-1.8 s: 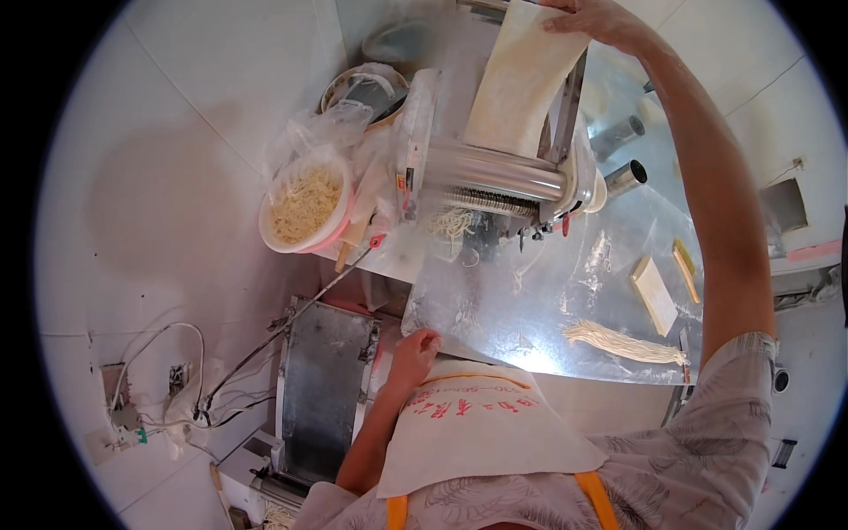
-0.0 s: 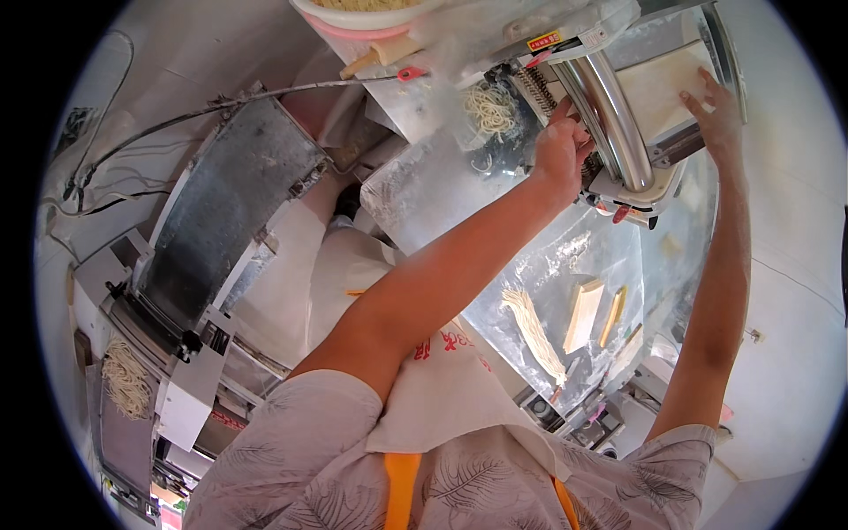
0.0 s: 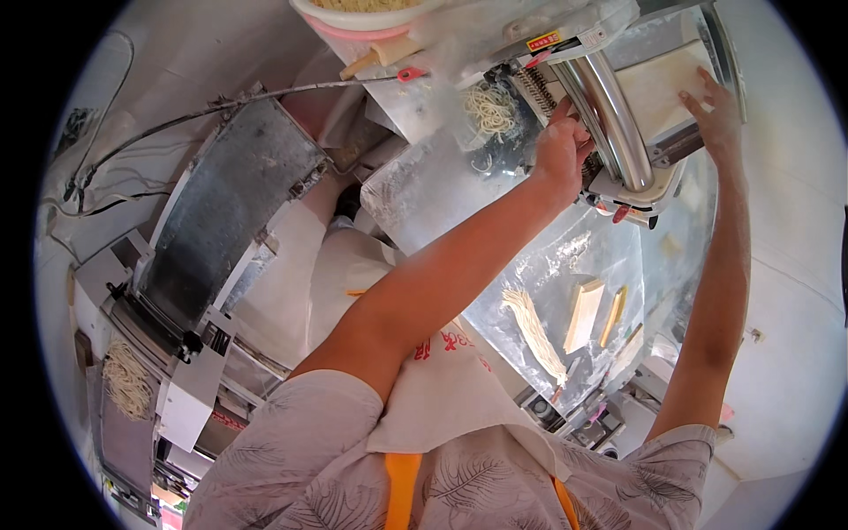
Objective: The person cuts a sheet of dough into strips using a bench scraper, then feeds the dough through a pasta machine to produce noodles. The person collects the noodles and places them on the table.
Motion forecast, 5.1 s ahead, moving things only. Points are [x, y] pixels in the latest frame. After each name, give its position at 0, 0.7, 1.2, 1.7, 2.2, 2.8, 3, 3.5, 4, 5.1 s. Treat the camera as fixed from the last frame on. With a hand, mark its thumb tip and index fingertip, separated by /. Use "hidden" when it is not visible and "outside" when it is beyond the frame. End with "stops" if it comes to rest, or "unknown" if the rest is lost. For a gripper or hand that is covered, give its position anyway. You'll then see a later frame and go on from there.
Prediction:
pale dough sheet: [662, 90] [659, 91] [655, 92] [651, 87] [646, 93] [646, 94] [643, 92] [640, 104] stops
long straight noodle bundle: hidden [542, 104] [542, 104] [542, 104] [571, 127] [589, 133] [590, 138] [584, 151] [564, 165] [566, 197]
left hand: [581, 134]/[575, 97] [585, 130]/[578, 97] [578, 131]/[572, 102] [531, 154]/[516, 130] [528, 152]/[528, 107] [535, 168]/[534, 160] [523, 167]/[517, 169] [506, 181]/[500, 185] [469, 193]/[466, 198] [506, 142]/[508, 141]
right hand: [684, 92]/[699, 69] [677, 96]/[692, 72] [673, 98]/[686, 72] [668, 101]/[679, 71] [664, 107]/[676, 78] [664, 109]/[672, 82] [659, 108]/[668, 83] [537, 194]/[546, 178] [468, 160]/[465, 167] [446, 200]/[443, 202]

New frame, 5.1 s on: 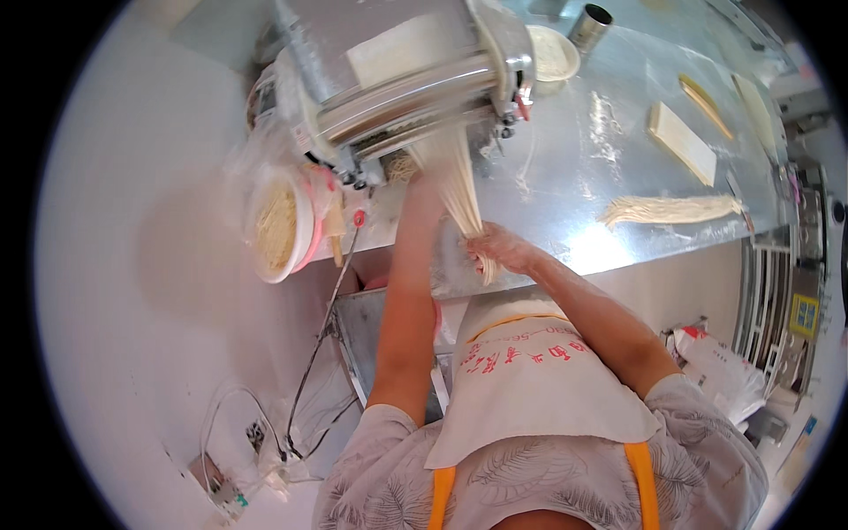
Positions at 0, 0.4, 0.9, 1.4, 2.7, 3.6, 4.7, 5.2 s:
long straight noodle bundle: [457, 188] [467, 198] [471, 215] [477, 227] [481, 253] [490, 263] [617, 235] [677, 208]
left hand: [441, 166]/[449, 155] [448, 160]/[461, 150] [445, 162]/[457, 155] [452, 162]/[462, 155] [445, 157]/[457, 151] [453, 189]/[461, 190] [515, 193]/[518, 193] [603, 192]/[601, 189]
right hand: [463, 244]/[468, 243] [470, 262]/[474, 261] [481, 280]/[490, 278] [494, 306]/[496, 305] [515, 364]/[518, 358] [552, 380]/[556, 375] [702, 276]/[704, 273] [735, 218]/[733, 217]

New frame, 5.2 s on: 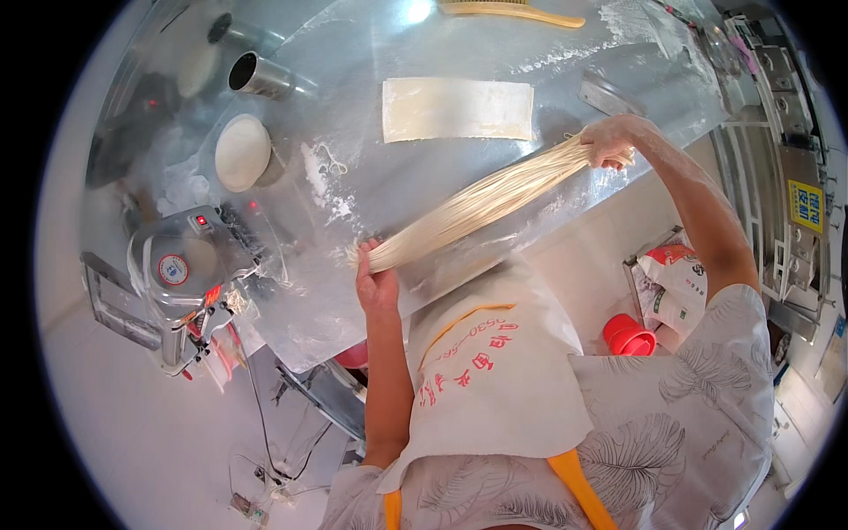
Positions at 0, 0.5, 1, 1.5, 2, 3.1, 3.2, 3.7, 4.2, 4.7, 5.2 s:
long straight noodle bundle: [484, 201] [426, 239] stops
pale dough sheet: [458, 110] [458, 110] [447, 115] [456, 180] [315, 253] [130, 282] [132, 275] [152, 284] [145, 282] [145, 261] [142, 268]
left hand: [360, 250]/[360, 244] [355, 261]/[348, 258] [423, 232]/[419, 229] [447, 174]/[454, 164] [318, 292]/[315, 265] [139, 296]/[135, 301] [140, 293]/[135, 297] [187, 360]/[185, 352] [204, 329]/[193, 312] [199, 327]/[192, 306] [216, 313]/[208, 304]
right hand: [602, 167]/[602, 164] [547, 101]/[549, 74] [495, 116]/[499, 93] [483, 172]/[484, 180] [303, 200]/[305, 178] [95, 293]/[93, 279] [99, 283]/[97, 267] [137, 287]/[112, 281] [136, 294]/[109, 279] [138, 271]/[113, 261] [142, 276]/[117, 267]

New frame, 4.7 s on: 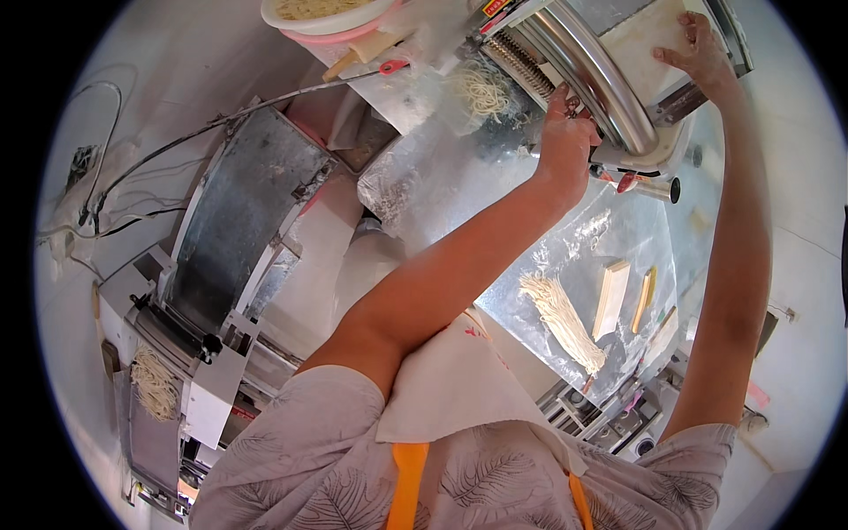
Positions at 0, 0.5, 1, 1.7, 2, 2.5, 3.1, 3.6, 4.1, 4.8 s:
pale dough sheet: [647, 53] [652, 53] [642, 54] [655, 76] stops
left hand: [592, 139]/[571, 85] [571, 148]/[560, 113] [484, 191]/[477, 190] [420, 198]/[417, 201] [441, 185]/[431, 201] [438, 179]/[420, 195] [433, 168]/[416, 181] [443, 167]/[422, 181] [443, 175]/[423, 191] [523, 141]/[514, 92]
right hand: [657, 47]/[681, 16] [654, 55]/[678, 21] [650, 60]/[674, 29] [495, 251]/[514, 229] [491, 267]/[516, 245] [473, 263]/[515, 242] [473, 260]/[517, 238] [475, 256]/[515, 233] [473, 257]/[508, 239] [477, 260]/[500, 238]

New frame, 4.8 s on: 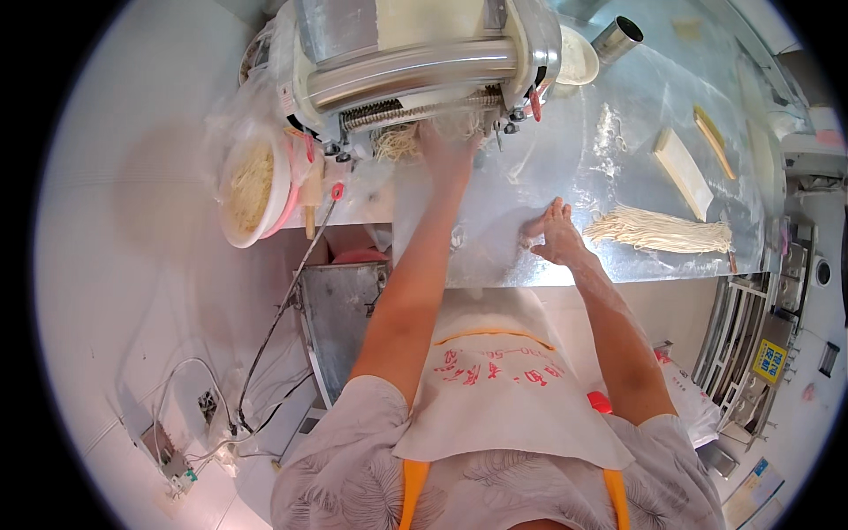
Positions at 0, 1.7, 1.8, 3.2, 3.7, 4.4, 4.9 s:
tangled noodle bunch: [458, 126] [455, 148] [454, 149] [468, 175] [463, 181] [468, 179] [465, 174]
left hand: [475, 136]/[426, 114] [467, 159]/[469, 157] [466, 161]/[468, 158] [478, 220]/[485, 221] [490, 239]/[486, 235] [435, 144]/[403, 125] [441, 163]/[433, 147]
right hand: [536, 250]/[541, 216] [539, 247]/[549, 212] [539, 247]/[549, 212] [533, 232]/[540, 214] [498, 199]/[465, 210] [482, 198]/[488, 183] [472, 204]/[511, 170]

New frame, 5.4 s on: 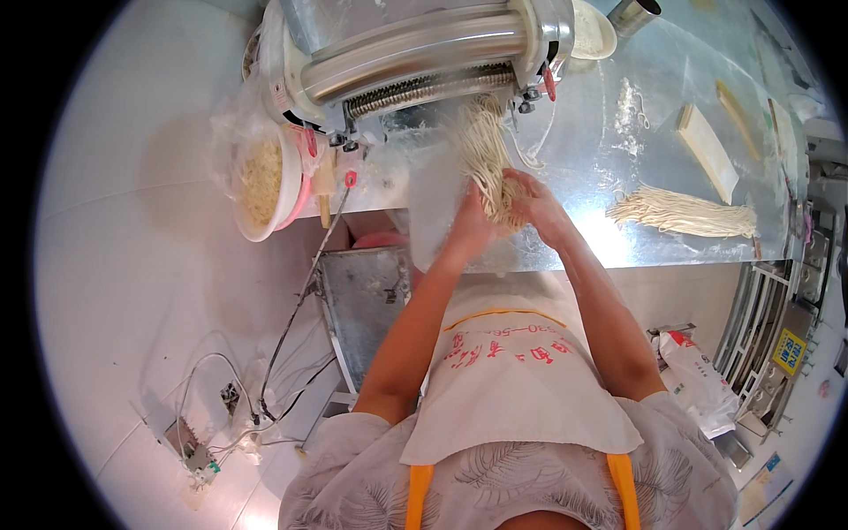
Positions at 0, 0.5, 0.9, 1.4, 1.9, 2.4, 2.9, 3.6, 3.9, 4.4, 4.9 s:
tangled noodle bunch: [489, 166] [475, 189] [475, 187] [537, 164] [532, 199] [356, 516] [376, 504] hidden hidden hidden hidden
pale dough sheet: [708, 152] [708, 152] [708, 152] [708, 152] [708, 152] [708, 152] [708, 152] [708, 152] [708, 152] [702, 149] [750, 148]
left hand: [509, 213]/[491, 175] [499, 230]/[445, 187] [487, 221]/[439, 191] [565, 192]/[526, 156] [569, 244]/[507, 225] [376, 520]/outside [410, 471]/[403, 468] [543, 347]/[537, 339] [562, 317]/[557, 311] [591, 279]/[584, 273] [623, 283]/[614, 277]
right hand: [509, 204]/[502, 173] [456, 135]/[458, 103] [486, 175]/[489, 145] [559, 146]/[549, 134] [561, 192]/[538, 156] outside/[335, 522] [430, 393]/[427, 377] [640, 271]/[639, 261] [708, 198]/[707, 196] [715, 177]/[721, 185] [759, 155]/[756, 142]

